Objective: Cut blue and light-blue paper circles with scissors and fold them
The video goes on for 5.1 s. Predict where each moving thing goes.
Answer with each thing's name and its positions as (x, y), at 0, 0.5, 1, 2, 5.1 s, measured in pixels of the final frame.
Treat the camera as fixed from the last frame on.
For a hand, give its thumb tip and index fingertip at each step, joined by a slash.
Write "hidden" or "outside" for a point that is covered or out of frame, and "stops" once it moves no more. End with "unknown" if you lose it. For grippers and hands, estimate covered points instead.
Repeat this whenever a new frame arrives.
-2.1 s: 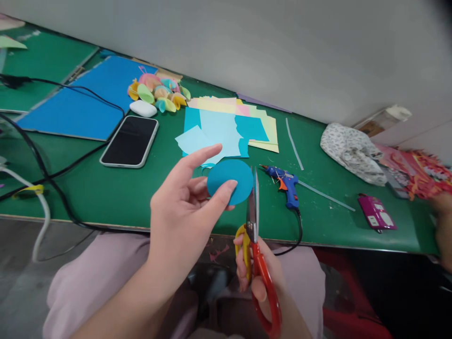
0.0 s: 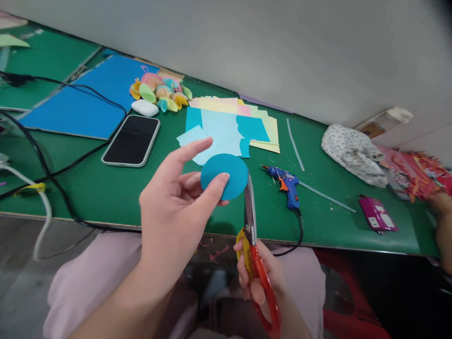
left hand: (229, 178)/(210, 141) (236, 185)/(215, 142) (242, 191)/(226, 148) (238, 188)/(221, 145) (237, 190)/(219, 143)

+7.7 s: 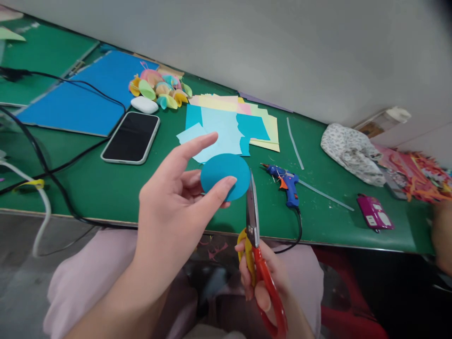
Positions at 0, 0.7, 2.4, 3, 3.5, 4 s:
blue paper circle: (225, 177) (223, 175) (237, 183) (234, 181) (230, 179) (226, 177)
left hand: (235, 185)/(216, 136) (232, 182)/(212, 134) (240, 191)/(224, 142) (235, 186)/(220, 139) (231, 186)/(213, 136) (229, 183)/(208, 136)
right hand: (249, 252)/(237, 252) (246, 254)/(236, 253) (257, 246)/(237, 247) (251, 248)/(237, 251) (250, 252)/(237, 254) (256, 258)/(236, 256)

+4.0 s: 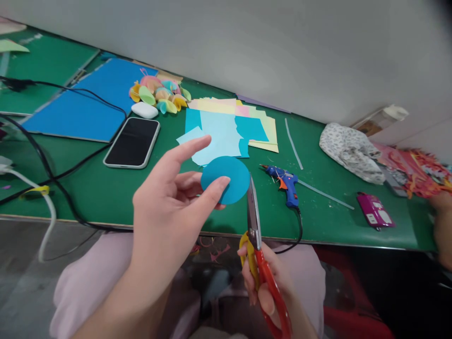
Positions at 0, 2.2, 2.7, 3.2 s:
blue paper circle: (225, 180) (232, 192) (231, 191) (229, 187)
left hand: (228, 186)/(207, 141) (242, 200)/(233, 151) (241, 198)/(231, 149) (239, 195)/(225, 146)

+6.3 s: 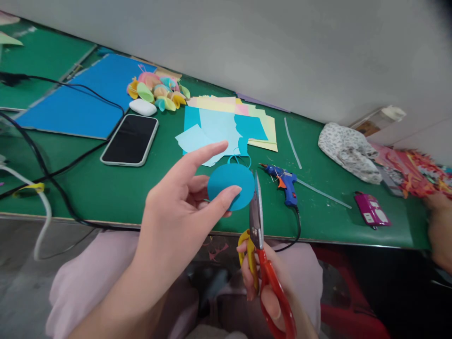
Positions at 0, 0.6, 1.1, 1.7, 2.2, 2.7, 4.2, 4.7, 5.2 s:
blue paper circle: (231, 187) (229, 184) (228, 183) (226, 181) (224, 180) (232, 187) (228, 183) (230, 189) (230, 190)
left hand: (239, 195)/(226, 147) (235, 192)/(221, 143) (233, 191)/(219, 141) (231, 188)/(215, 137) (230, 186)/(211, 137) (236, 194)/(227, 145) (237, 191)/(220, 138) (241, 196)/(229, 144) (241, 198)/(228, 146)

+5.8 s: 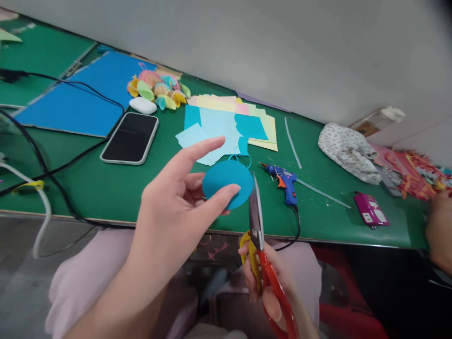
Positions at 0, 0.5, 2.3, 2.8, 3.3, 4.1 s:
left hand: (238, 193)/(225, 141) (237, 190)/(222, 138) (241, 201)/(234, 149) (240, 198)/(230, 147) (237, 196)/(227, 145) (236, 194)/(223, 141)
right hand: (255, 257)/(237, 254) (255, 261)/(236, 256) (271, 275)/(236, 249) (263, 264)/(239, 251) unknown

